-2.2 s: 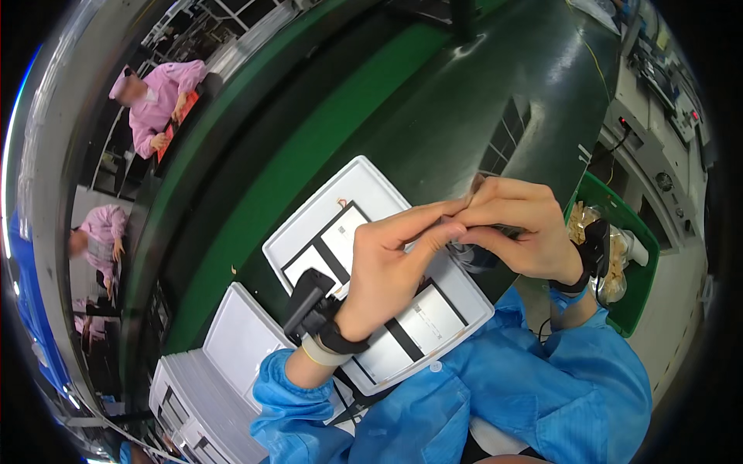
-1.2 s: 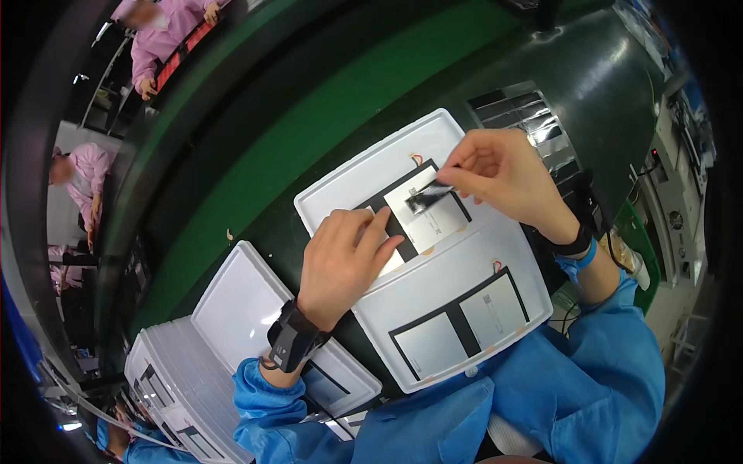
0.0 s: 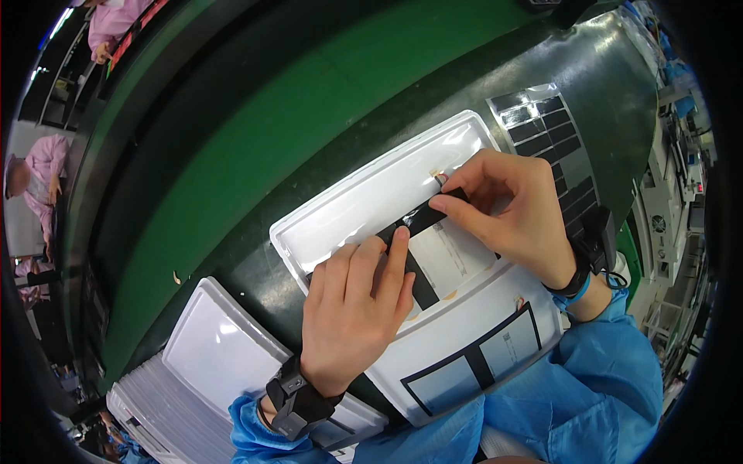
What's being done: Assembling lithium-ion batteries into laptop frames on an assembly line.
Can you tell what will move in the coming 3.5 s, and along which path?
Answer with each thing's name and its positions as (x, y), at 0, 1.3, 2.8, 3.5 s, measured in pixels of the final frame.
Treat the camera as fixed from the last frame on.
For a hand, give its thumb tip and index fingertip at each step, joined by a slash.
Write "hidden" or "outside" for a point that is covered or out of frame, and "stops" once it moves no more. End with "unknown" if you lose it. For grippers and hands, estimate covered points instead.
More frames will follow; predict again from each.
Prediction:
clear sheet of black tape strips: (546, 142) (546, 142) (623, 278) (580, 217)
left hand: (394, 280)/(405, 236) (388, 272)/(399, 234) (578, 303)/(583, 276) (524, 253)/(517, 171)
right hand: (443, 200)/(454, 194) (468, 246)/(453, 199) (593, 307)/(601, 294) (634, 199)/(634, 183)

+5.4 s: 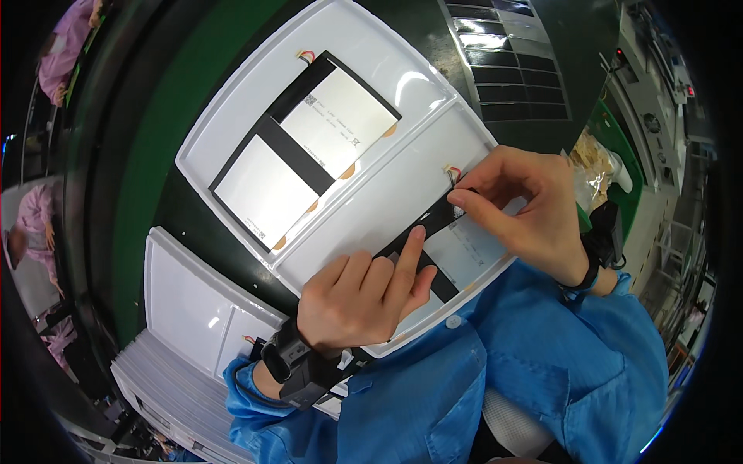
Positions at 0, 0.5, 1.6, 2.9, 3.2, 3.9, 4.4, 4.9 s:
black and silver battery pack: hidden hidden (273, 376) (273, 376) (273, 376) (186, 237) (223, 141) (199, 148)
black tape strip: (435, 218) (436, 218) (432, 198) stops
tan adhesive backing paper: hidden hidden hidden hidden hidden hidden (234, 40) (215, 70)
left hand: (411, 264)/(415, 233) (414, 268)/(413, 230) (318, 268)/(274, 252) (168, 428)/(169, 427) (175, 427)/(163, 421) (169, 195)/(167, 197) (187, 109)/(208, 109) (231, 113)/(176, 100)
right hand: (459, 198)/(466, 188) (457, 210)/(471, 186) (508, 141)/(482, 99) (272, 339)/(253, 326) (312, 341)/(265, 312) (208, 163)/(184, 138) (254, 32)/(247, 30) (221, 103)/(214, 98)

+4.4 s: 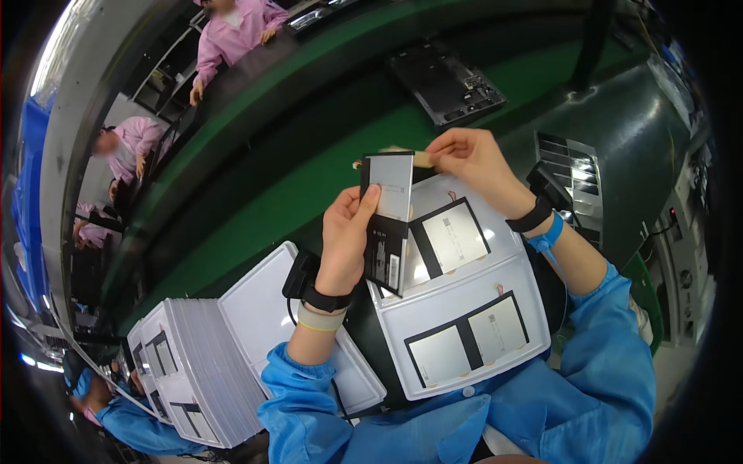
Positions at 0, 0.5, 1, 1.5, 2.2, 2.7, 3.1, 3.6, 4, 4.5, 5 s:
black and silver battery pack: (387, 220) (379, 220) (357, 210) (323, 211) (345, 168) (362, 145) (390, 138) (390, 114) (387, 99) (407, 71) (395, 110)
black laptop frame: (447, 81) (447, 81) (447, 81) (447, 81) (447, 81) (447, 81) (390, 111) (377, 131) stops
tan adhesive backing paper: (416, 159) (404, 177) (390, 200) (372, 229) hidden hidden hidden hidden hidden hidden hidden
left hand: (372, 187)/(380, 192) (408, 212)/(366, 176) (377, 191)/(344, 173) (311, 188)/(317, 175) (318, 125)/(365, 150) (350, 100)/(368, 136) (372, 89)/(399, 133) (415, 114)/(386, 91) (372, 128)/(331, 100) (372, 146)/(363, 149) (358, 146)/(349, 148)
right hand: (430, 162)/(424, 156) (410, 206)/(404, 199) (399, 239)/(397, 233) (395, 272)/(394, 261) (644, 296)/(648, 290) (487, 94)/(491, 97) (390, 86)/(399, 84) (370, 39)/(373, 63) (414, 53)/(413, 50) (438, 34)/(434, 32) (423, 71)/(421, 71)

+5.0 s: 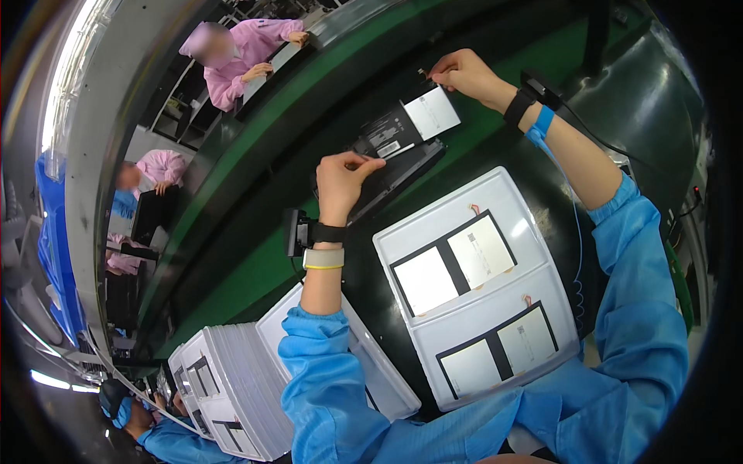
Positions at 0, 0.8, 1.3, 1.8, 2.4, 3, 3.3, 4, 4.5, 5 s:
clear sheet of black tape strips: (594, 186) (594, 186) (594, 186) (594, 186) (594, 186) (594, 186) (594, 186) (576, 164) (592, 173) (505, 205)
black and silver battery pack: (410, 123) (366, 179) (358, 187) (352, 194) (345, 196) (313, 184) (317, 180) (289, 217) stops
black laptop frame: (389, 172) (360, 184) (344, 191) (338, 195) (334, 195) (316, 179) (316, 178) (289, 212) stops
left hand: (378, 164)/(370, 167) (360, 224)/(322, 171) (355, 223)/(330, 184) (353, 227)/(327, 192) (357, 221)/(321, 197) (312, 208)/(293, 186) (309, 203)/(303, 187) (436, 326)/(433, 303) (528, 234)/(524, 217) (512, 250)/(495, 212)
right hand: (432, 79)/(430, 79) (383, 131)/(384, 128) (397, 183)/(371, 139) (393, 195)/(364, 145) (384, 202)/(355, 169) (665, 203)/(648, 176) (604, 276)/(609, 232) (578, 133)/(579, 114) (599, 154)/(596, 115) (537, 212)/(539, 196)

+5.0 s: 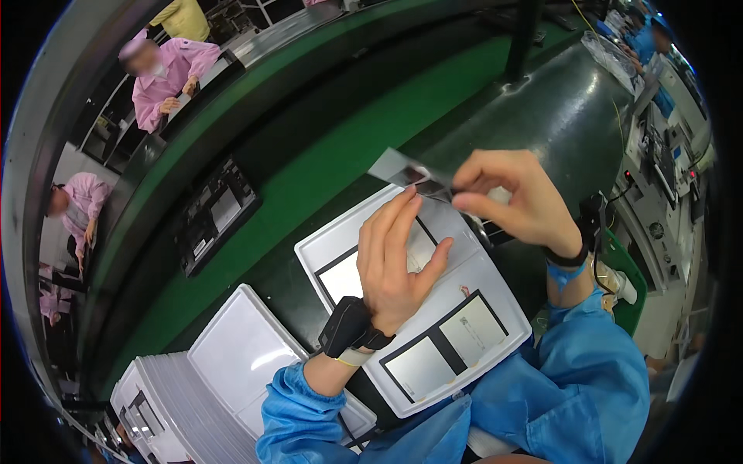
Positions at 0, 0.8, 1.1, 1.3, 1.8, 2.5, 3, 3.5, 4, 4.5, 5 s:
clear sheet of black tape strips: (427, 186) (420, 230) (492, 159) (496, 182) stops
black tape strip: hidden (395, 205) (384, 240) (432, 271) (430, 237) (389, 230) (388, 232) (389, 231) (388, 232) (393, 227) (393, 227)
left hand: (440, 240)/(418, 201) (378, 211)/(385, 195) (375, 226)/(339, 158) (430, 285)/(382, 172) (398, 284)/(384, 229) (370, 273)/(372, 254) (371, 275)/(372, 252) (375, 280)/(377, 248) (372, 280)/(376, 246) (376, 273)/(376, 245) (365, 267)/(372, 242)
right hand: (460, 197)/(461, 182) (445, 224)/(419, 202) (518, 145)/(514, 123) (517, 151)/(520, 123) (435, 234)/(437, 233) (404, 221)/(413, 221) (403, 224)/(412, 223) (406, 229)/(417, 223) (407, 225)/(422, 221) (423, 223)/(412, 196) (532, 209)/(543, 173)

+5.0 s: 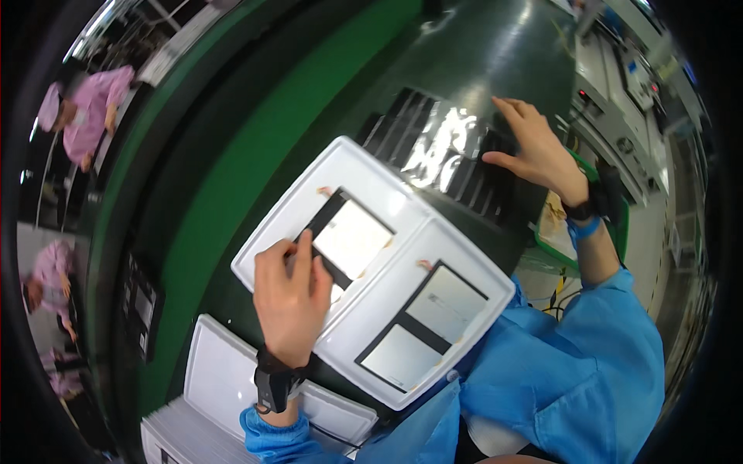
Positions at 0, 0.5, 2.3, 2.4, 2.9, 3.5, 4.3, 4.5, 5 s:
clear sheet of black tape strips: (439, 153) (476, 188) (474, 164) stops
left hand: (312, 262)/(310, 234) (422, 256)/(425, 227) (407, 324)/(403, 314) (405, 324)/(402, 314) unknown
right hand: (488, 152)/(492, 109) (500, 161)/(503, 153) (438, 271)/(442, 256) (435, 269)/(440, 256) (433, 274)/(439, 260) (434, 276)/(438, 261) (433, 275)/(436, 260) (434, 270)/(435, 258) (438, 269)/(436, 250)

